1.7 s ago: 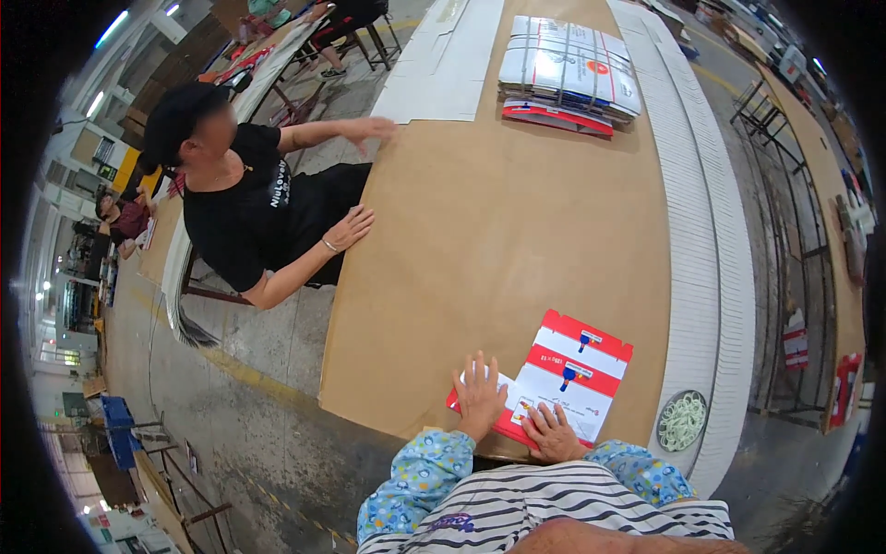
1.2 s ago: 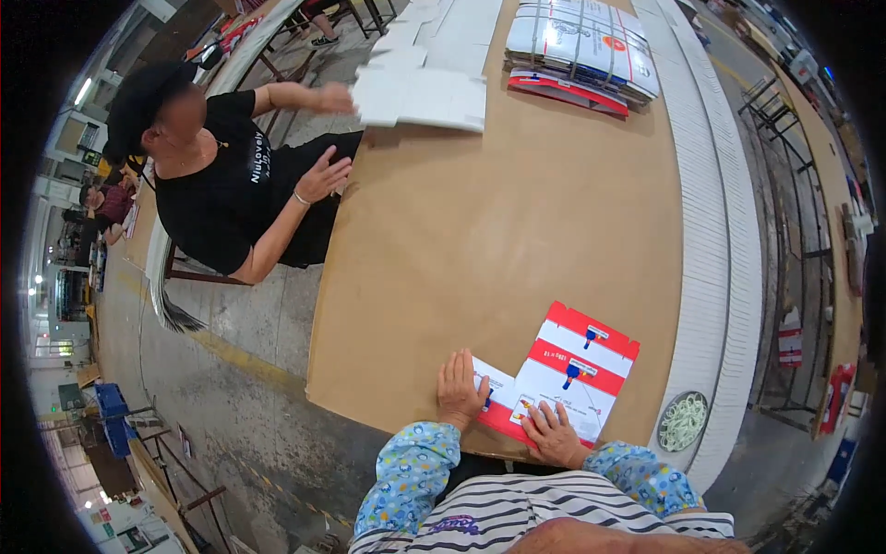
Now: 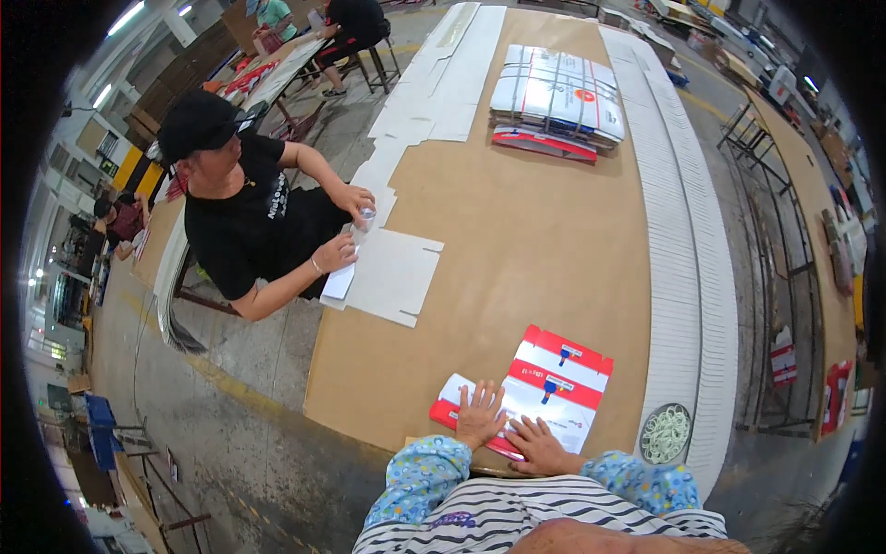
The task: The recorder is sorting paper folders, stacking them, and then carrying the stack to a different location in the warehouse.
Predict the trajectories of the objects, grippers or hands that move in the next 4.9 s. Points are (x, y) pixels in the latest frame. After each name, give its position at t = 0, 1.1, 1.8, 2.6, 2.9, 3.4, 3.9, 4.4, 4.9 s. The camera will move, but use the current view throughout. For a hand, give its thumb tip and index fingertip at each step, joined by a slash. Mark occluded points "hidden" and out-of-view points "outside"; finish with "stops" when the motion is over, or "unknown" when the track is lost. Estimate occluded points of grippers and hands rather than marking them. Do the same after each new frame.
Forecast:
small stack of red-and-white folded cartons: (545, 396) (545, 396) (545, 396) (545, 396) (545, 396) (550, 381) (522, 370) (518, 364) (519, 351)
left hand: (503, 414)/(501, 390) (513, 420)/(509, 396) (489, 404)/(473, 380) (486, 403)/(471, 377) (482, 400)/(450, 387) (479, 387)/(469, 377) (483, 346)/(466, 327) (512, 382)/(482, 338) (515, 364)/(485, 329)
right hand: (514, 467)/(509, 436) (516, 470)/(513, 444) (527, 469)/(522, 447) (526, 467)/(522, 444) (531, 453)/(526, 429) unknown

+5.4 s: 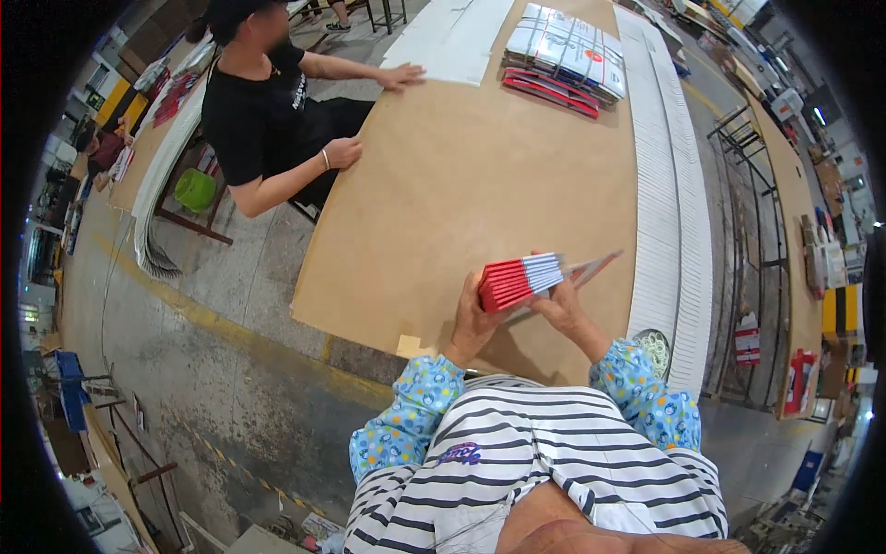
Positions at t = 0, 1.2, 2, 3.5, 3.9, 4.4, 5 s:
small stack of red-and-white folded cartons: (533, 284) (549, 301) (578, 288) (579, 266) (578, 270) (508, 267) (530, 346)
left hand: (521, 303)/(499, 271) (537, 309)/(516, 273) (519, 295)/(511, 282) (478, 271)/(473, 254) (467, 269)/(464, 258) (443, 290)/(437, 271) (535, 348)/(520, 305)
right hand: (522, 299)/(533, 251) (545, 313)/(551, 275) (484, 284)/(516, 283) (643, 341)/(646, 342) (641, 342)/(641, 341) (659, 291)/(658, 290) (519, 294)/(524, 292)

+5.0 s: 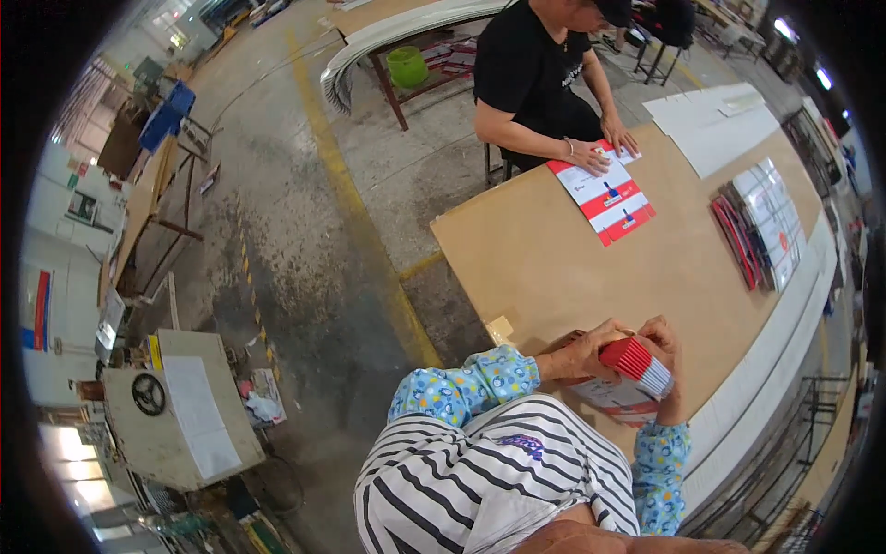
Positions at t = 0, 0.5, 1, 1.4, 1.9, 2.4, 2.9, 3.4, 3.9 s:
small stack of red-and-white folded cartons: (623, 377) (627, 376) (619, 378) (629, 369) (617, 357) (618, 382) (621, 369) (635, 415) (619, 442)
pale rubber band: hidden hidden hidden hidden (628, 367) (621, 372) (649, 375) (672, 378) (692, 379)
left hand: (617, 383)/(633, 347) (620, 382)/(634, 347) (610, 382)/(623, 352) (619, 371)/(635, 338) (612, 361)/(627, 330) (613, 385)/(632, 355) (589, 373)/(613, 319) (609, 397)/(629, 373) (613, 399)/(631, 393)
right hand: (637, 340)/(640, 342) (638, 341)/(639, 344) (627, 343)/(628, 347) (652, 308)/(654, 314) (647, 402)/(651, 399) (662, 398)/(681, 388) (644, 360)/(645, 349) (708, 466)/(722, 458) (593, 515)/(604, 508)

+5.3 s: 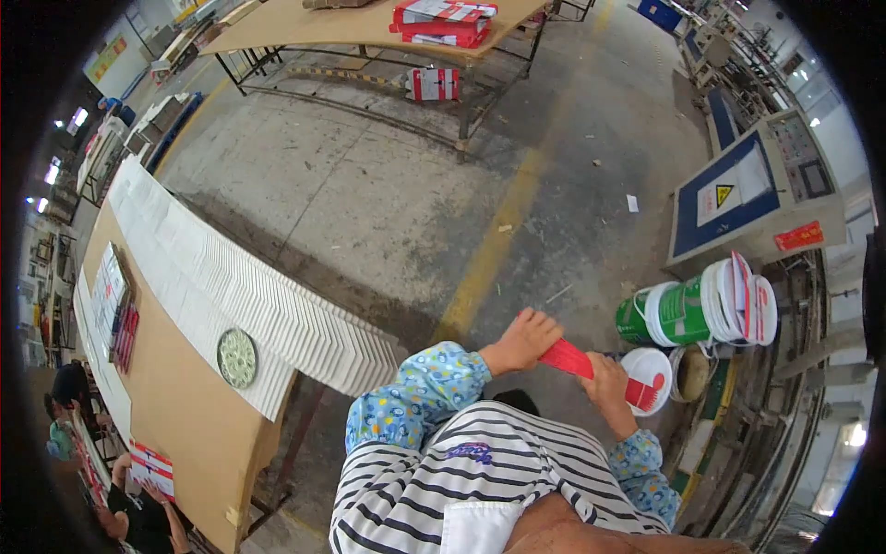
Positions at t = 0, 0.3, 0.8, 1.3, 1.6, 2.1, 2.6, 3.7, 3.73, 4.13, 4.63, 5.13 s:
small stack of red-and-white folded cartons: (579, 363) (573, 302) (510, 164) (491, 23) (500, 37) (497, 62) (489, 66) (527, 66) (516, 66) (522, 71) (505, 68) (485, 62)
large pile of bundled red-and-white cartons: (443, 22) (443, 22) (443, 22) (443, 22) (443, 22) (443, 22) (443, 22) (443, 22) (443, 22) (443, 22) (443, 22) (475, 41)
left hand: (537, 353)/(561, 329) (531, 289)/(538, 274) (471, 140)/(450, 112) (361, 119)/(359, 126) (365, 66)/(365, 80) (430, 29)/(416, 48) (440, 38)/(440, 53) (486, 60)/(489, 64) (463, 60)/(466, 63) (422, 64)/(428, 55) (433, 39)/(435, 60) (434, 29)/(433, 45)
right hand: (581, 379)/(587, 357) (577, 312)/(581, 293) (549, 171)/(553, 155) (532, 18)/(528, 20) (532, 28)/(527, 32) (529, 46)/(524, 55) (528, 50)/(531, 62) (562, 66)/(561, 74) (555, 65)/(554, 73) (556, 59)/(551, 72) (553, 69)/(543, 83) (546, 84)/(540, 91)

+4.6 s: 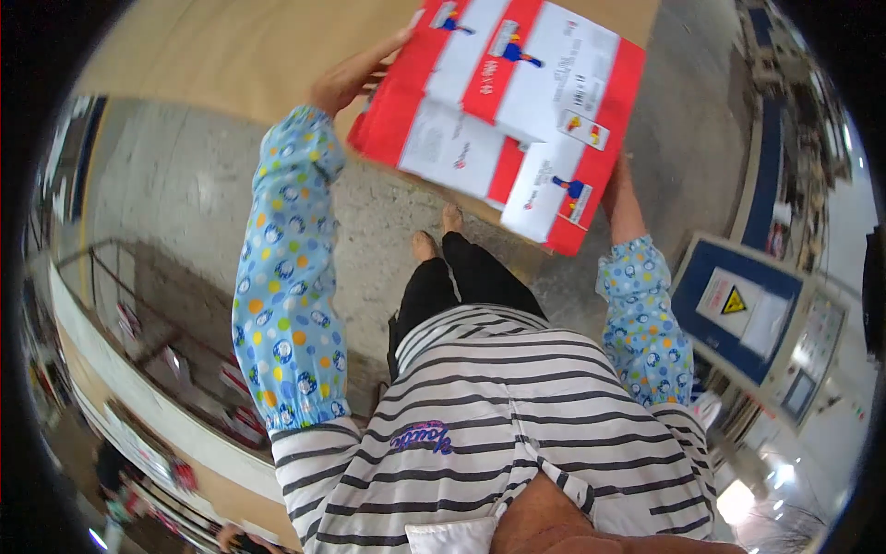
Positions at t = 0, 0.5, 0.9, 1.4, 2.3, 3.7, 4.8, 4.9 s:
small stack of red-and-white folded cartons: (540, 80) (505, 66) (505, 67) (503, 73) (514, 72) (519, 91) (479, 123) (478, 120)
pale rubber band: hidden (535, 223) (529, 235) (526, 241) (551, 237) (586, 222) hidden hidden
large pile of bundled red-and-white cartons: (446, 145) (448, 128) (563, 118) (556, 119) (590, 117) (461, 154) (460, 223) (463, 222)
left hand: (404, 36)/(409, 55) (410, 7)/(408, 27) (420, 19)/(401, 36) (414, 23)/(396, 41) (418, 27)/(404, 40) (429, 47)/(432, 56) (383, 142)/(376, 134) (385, 142)/(380, 132)
right hand: (622, 128)/(594, 124) (598, 128)/(583, 128) (601, 130)/(589, 134) (605, 128)/(593, 130) (624, 117)/(602, 126) (598, 117)/(582, 123) (564, 114)/(548, 116) (564, 118)/(551, 114)

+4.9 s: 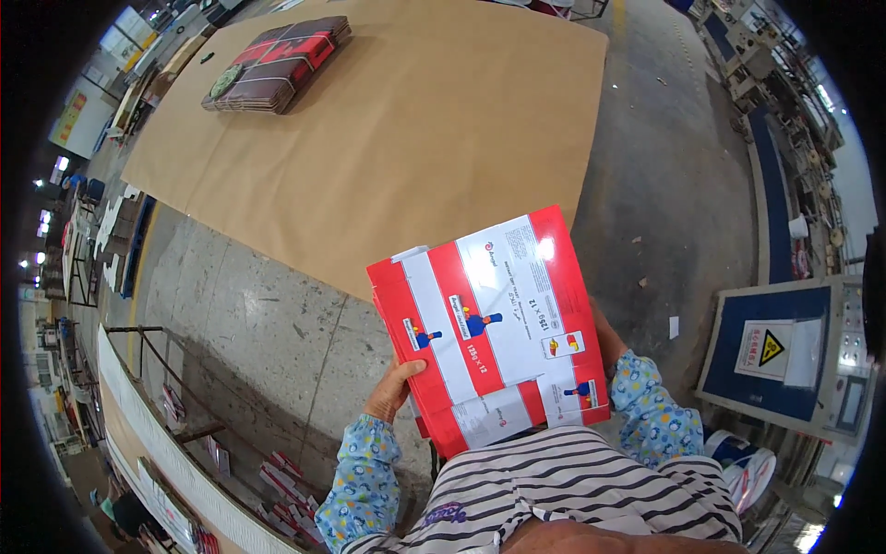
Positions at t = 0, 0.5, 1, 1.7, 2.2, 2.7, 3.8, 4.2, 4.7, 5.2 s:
small stack of red-and-white folded cartons: (493, 314) (475, 331) (490, 338) (374, 466) (380, 511) (328, 502) (268, 479) (239, 477) (217, 475) (210, 457)
large pile of bundled red-and-white cartons: (490, 417) (481, 434) (507, 442) (475, 492) (470, 505) (412, 502) (337, 499) (303, 502) (273, 496) (262, 491)
left hand: (424, 364)/(417, 336) (411, 384)/(406, 360) (431, 408)/(406, 378) (403, 534)/(389, 522) outside (371, 553)/(363, 549) (288, 540)/(285, 532) (253, 535)/(255, 526) (236, 528)/(238, 521) (219, 511)/(222, 504)
right hand: (561, 301)/(551, 293) (551, 304)/(539, 309) (542, 316)/(518, 320) (374, 394)/(374, 403) (351, 448)/(358, 449) (305, 446)/(314, 450) (268, 419)/(274, 419) (244, 419)/(250, 423) (212, 423)/(221, 425) (208, 403)/(218, 409)

